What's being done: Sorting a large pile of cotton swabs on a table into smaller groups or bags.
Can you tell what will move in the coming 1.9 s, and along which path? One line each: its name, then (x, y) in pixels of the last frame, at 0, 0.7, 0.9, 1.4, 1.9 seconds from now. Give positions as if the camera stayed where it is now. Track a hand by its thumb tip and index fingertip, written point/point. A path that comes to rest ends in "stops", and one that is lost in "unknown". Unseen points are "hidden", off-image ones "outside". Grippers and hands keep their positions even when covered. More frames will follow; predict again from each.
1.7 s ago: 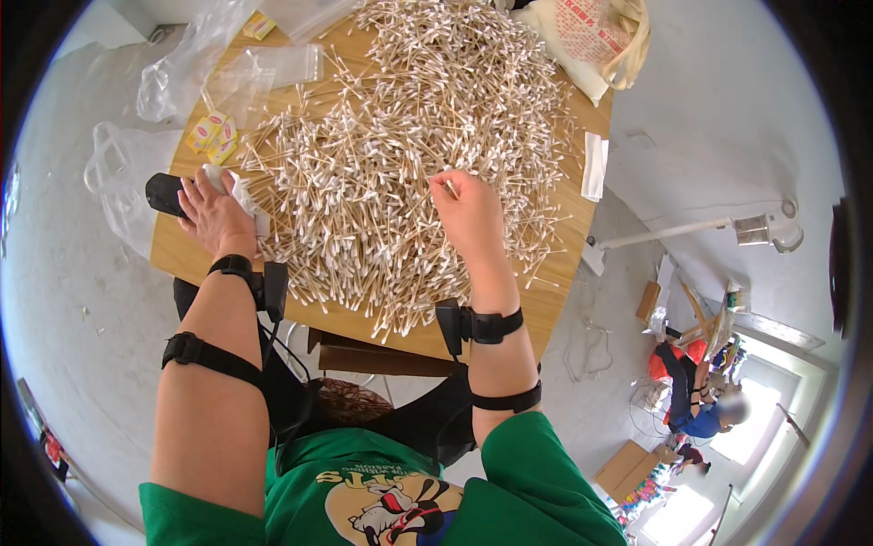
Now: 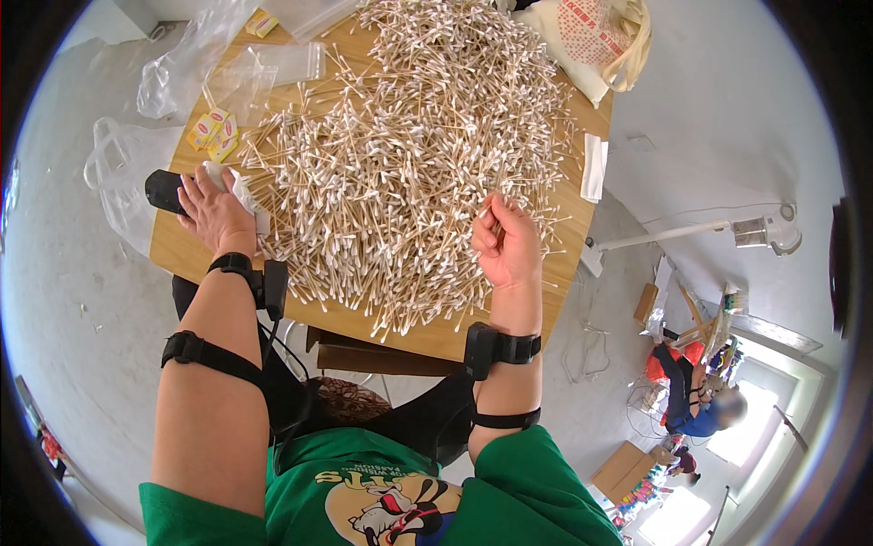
cotton swab with wooden stick: (487, 209) (479, 214) (513, 235) hidden hidden
right hand: (502, 197)/(494, 203) (465, 218)/(470, 187) (516, 221)/(501, 207) (386, 299)/(382, 306) (356, 347)/(358, 325)

